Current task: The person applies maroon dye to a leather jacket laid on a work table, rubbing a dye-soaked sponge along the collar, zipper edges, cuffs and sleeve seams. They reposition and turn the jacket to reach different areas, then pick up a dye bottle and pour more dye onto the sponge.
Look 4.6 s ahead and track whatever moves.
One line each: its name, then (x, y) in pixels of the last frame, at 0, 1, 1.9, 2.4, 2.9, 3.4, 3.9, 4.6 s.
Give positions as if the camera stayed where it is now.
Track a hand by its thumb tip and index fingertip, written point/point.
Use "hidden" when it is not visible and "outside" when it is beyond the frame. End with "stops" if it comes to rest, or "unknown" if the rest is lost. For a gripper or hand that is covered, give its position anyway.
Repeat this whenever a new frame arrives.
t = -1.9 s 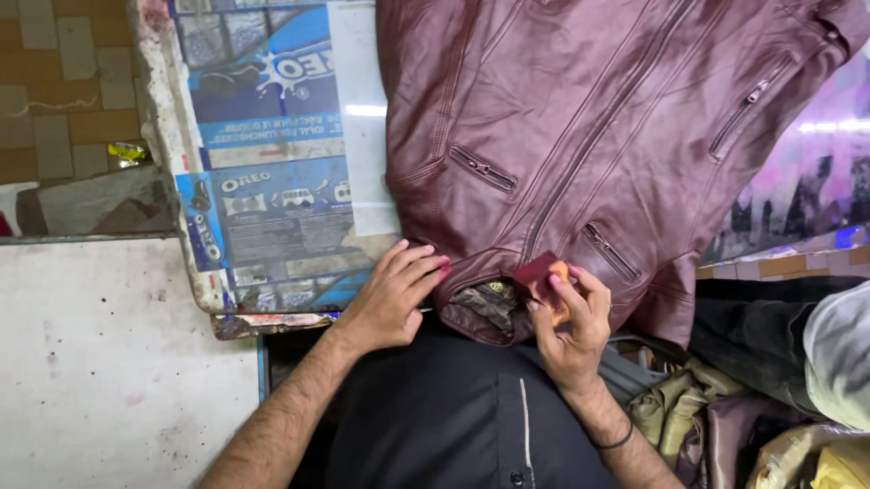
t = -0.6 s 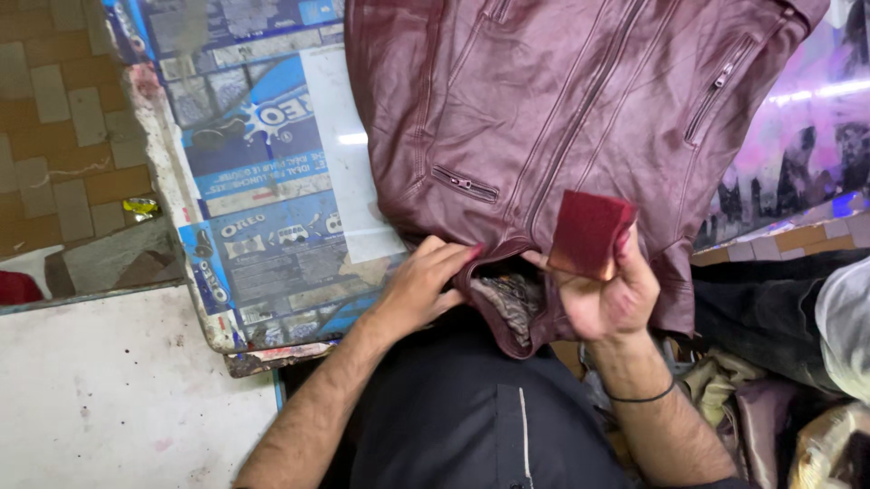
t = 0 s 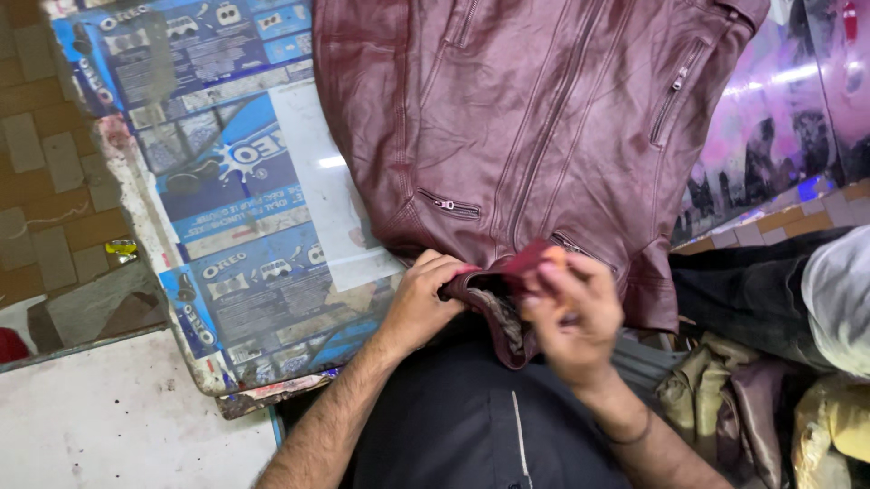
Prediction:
maroon leather jacket: (560, 88) (550, 103) (535, 85) (510, 83) (505, 75) (507, 84) (511, 77) (513, 84)
dye-stained orange sponge: (534, 269) (496, 287) (504, 232) (476, 239) (445, 232) (517, 206) (504, 195) (576, 250)
left hand: (465, 302)/(470, 272) (462, 312)/(466, 277) (432, 317)/(409, 288) (485, 319)/(433, 306) (523, 273)/(459, 248) (534, 261)/(482, 222) (541, 267)/(498, 230) (544, 272)/(488, 233)
right hand: (528, 297)/(542, 269) (507, 300)/(502, 280) (515, 254)/(514, 229) (497, 257)/(481, 228) (471, 238)/(439, 241) (550, 210)/(518, 223) (521, 212)/(499, 212) (588, 266)/(571, 250)

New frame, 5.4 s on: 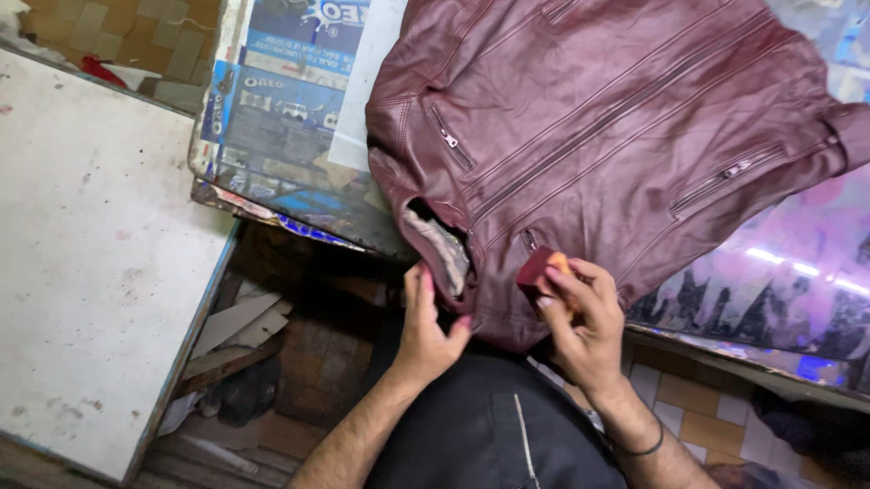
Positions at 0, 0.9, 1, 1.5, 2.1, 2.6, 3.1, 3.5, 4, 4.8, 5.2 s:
maroon leather jacket: (605, 115) (605, 136) (617, 140) (612, 153) (603, 171) (609, 168) (624, 159) (627, 160) (616, 165) (613, 165) (604, 169)
dye-stained orange sponge: (544, 274) (535, 330) (536, 334) (515, 329) (561, 326) (532, 319) (558, 261) (525, 314) (506, 333) (543, 299) (537, 330)
left hand: (463, 321)/(425, 263) (466, 232)/(494, 263) (473, 224)/(503, 262) (489, 235)/(520, 288) (473, 249)/(511, 297) (451, 252)/(500, 283) (450, 254)/(503, 282) (453, 259)/(505, 289) (451, 250)/(507, 281) (444, 241)/(497, 271) (448, 248)/(501, 274)
right hand: (547, 301)/(552, 273) (551, 340)/(560, 314) (545, 349)/(564, 318) (509, 348)/(512, 325) (539, 343)/(546, 320) (517, 336)/(528, 316) (545, 285)/(542, 262) (542, 347)/(514, 325) (511, 368)/(494, 344) (524, 320)/(528, 296) (519, 361)/(515, 330)

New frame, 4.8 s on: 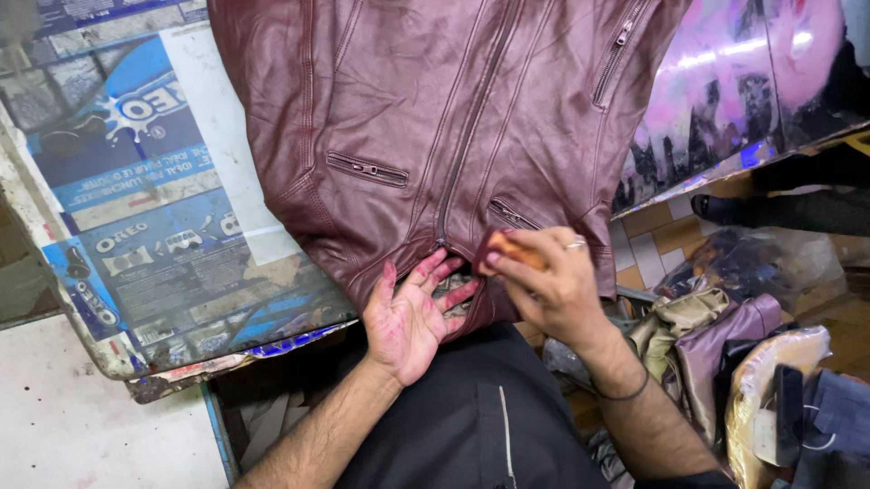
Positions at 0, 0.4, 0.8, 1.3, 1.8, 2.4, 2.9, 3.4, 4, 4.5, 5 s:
maroon leather jacket: (483, 92) (477, 102) (483, 105) (485, 109) (469, 114) (442, 108) (419, 95) (411, 81) (422, 90) (433, 89) outside
dye-stained orange sponge: (506, 253) (516, 284) (492, 286) (475, 255) (490, 220) (600, 174) (703, 74) (694, 71) (767, 53) stops
left hand: (384, 261)/(447, 250) (393, 265)/(452, 251) (395, 266)/(452, 249) (396, 266)/(454, 253) (385, 280)/(445, 265) (380, 313)/(383, 297) (340, 303)/(321, 299) (204, 151)/(151, 147) (219, 86)/(181, 95) outside outside
right hand: (500, 279)/(491, 258) (520, 316)/(501, 296) (506, 305)/(485, 287) (483, 272)/(471, 255) (492, 263)/(485, 243) (562, 224)/(562, 209) (659, 116)/(678, 86) (677, 108)/(679, 96) (690, 166)/(725, 126) (529, 313)/(580, 273) (622, 219)/(639, 202)

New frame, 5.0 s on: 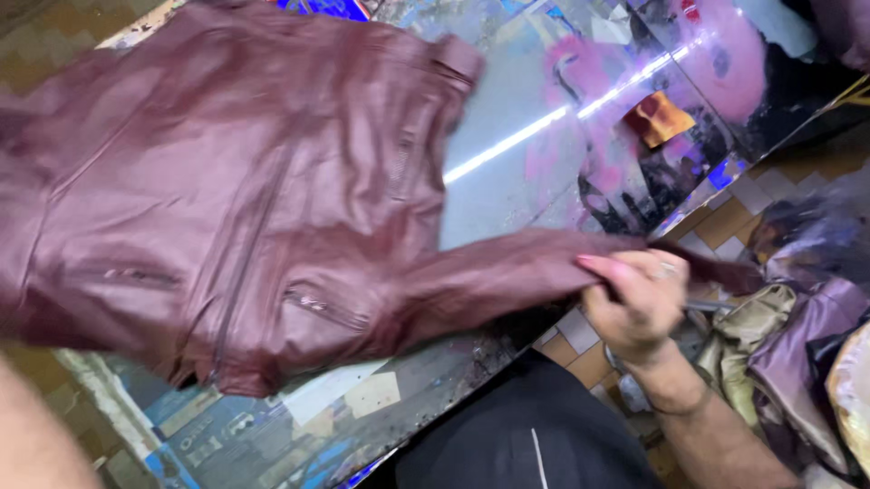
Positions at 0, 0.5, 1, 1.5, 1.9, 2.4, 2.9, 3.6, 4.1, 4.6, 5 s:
maroon leather jacket: (272, 197) (212, 206) (204, 218) (210, 226) (197, 257) (189, 268) (178, 277) (180, 277) (182, 272) (181, 282) (188, 278)
dye-stained orange sponge: (658, 120) (658, 120) (658, 120) (658, 120) (658, 120) (658, 120) (658, 120) (658, 120) (658, 120) (658, 120) (633, 124)
left hand: (43, 91)/(40, 82) (169, 310)/(129, 308) (540, 263)/(530, 253) (503, 325)/(490, 295) (539, 249)/(518, 226) (535, 255)/(541, 232) (499, 217)/(502, 206) (521, 201)/(503, 193) (523, 213)/(503, 192) (522, 207)/(512, 197) (519, 211)/(519, 185)
right hand: (599, 277)/(596, 269) (641, 305)/(675, 284) (572, 328)/(575, 284) (574, 301)/(519, 251) (546, 197)/(548, 158) (551, 186)/(548, 152) (584, 190)/(582, 159) (528, 136)/(520, 101) (515, 134)/(509, 108) (522, 130)/(516, 99) (613, 155)/(629, 114)

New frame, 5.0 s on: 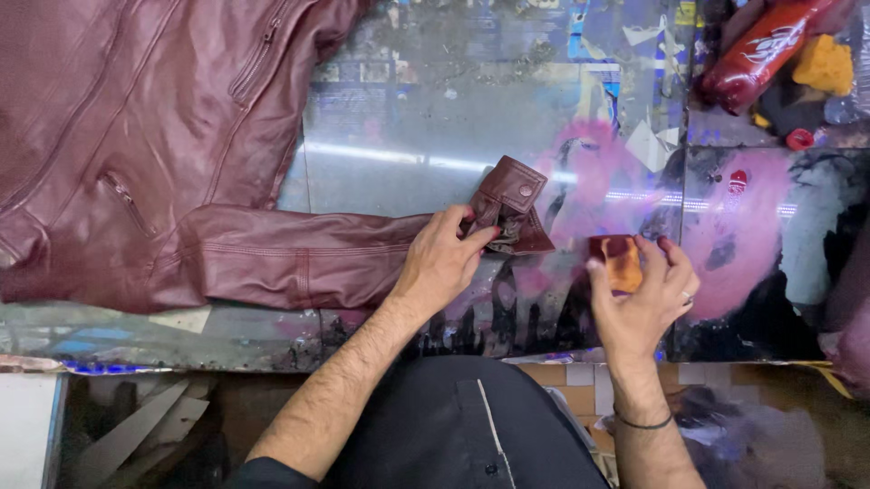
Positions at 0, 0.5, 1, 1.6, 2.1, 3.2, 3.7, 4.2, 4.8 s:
maroon leather jacket: (95, 88) (107, 84) (116, 85) (140, 85) (253, 129) (273, 226) (171, 125) (185, 137) (197, 141)
dye-stained orange sponge: (618, 262) (533, 283) (530, 278) (662, 294) (731, 274) (746, 274) (748, 273) (570, 306) (556, 294)
left hand: (477, 252)/(493, 230) (485, 254)/(491, 223) (496, 263)/(508, 228) (498, 271)/(513, 246) (490, 282)/(512, 267) (486, 265)/(488, 249) (498, 268)/(498, 251) (515, 274)/(513, 261) (520, 280)/(524, 269)
right hand: (598, 265)/(639, 242) (508, 300)/(532, 284) (522, 293)/(531, 278) (633, 293)/(678, 287) (704, 274)/(737, 257) (721, 286)/(724, 263) (723, 283)/(744, 264) (556, 321)/(580, 304) (558, 302)/(569, 290)

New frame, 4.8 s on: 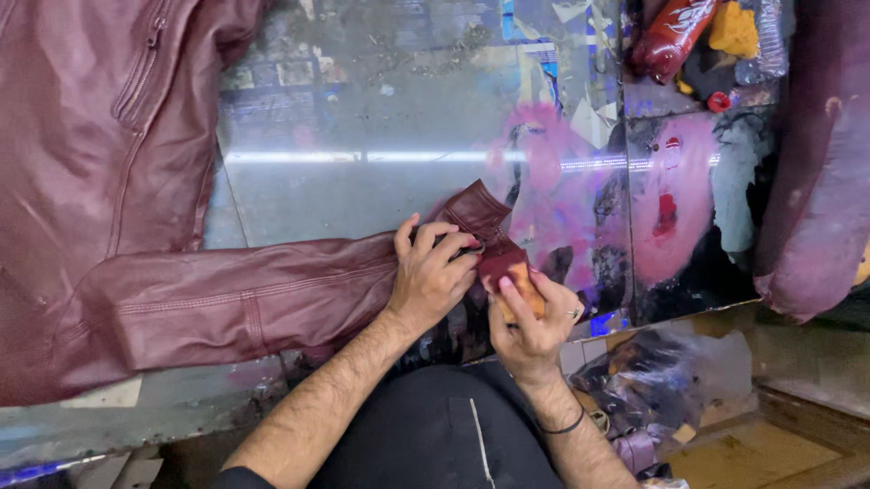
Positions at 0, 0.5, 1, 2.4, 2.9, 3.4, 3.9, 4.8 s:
maroon leather jacket: (61, 177) (57, 144) outside outside outside outside (7, 46) (67, 72)
dye-stained orange sponge: (511, 285) (554, 266) (541, 260) (479, 254) (463, 254) (530, 251) (492, 316) (488, 329)
left hand: (472, 272)/(474, 261) (462, 277)/(460, 266) (465, 261)/(471, 241) (412, 330)/(401, 323) (412, 336)/(400, 330) (434, 302)/(429, 274) (421, 287)/(421, 243) (412, 313)/(411, 300)
right hand: (512, 289)/(521, 277) (535, 275)/(554, 257) (535, 269)/(554, 249) (471, 283)/(474, 259) (461, 274)/(459, 248) (526, 263)/(536, 235) (515, 317)/(500, 291) (475, 341)/(498, 323)

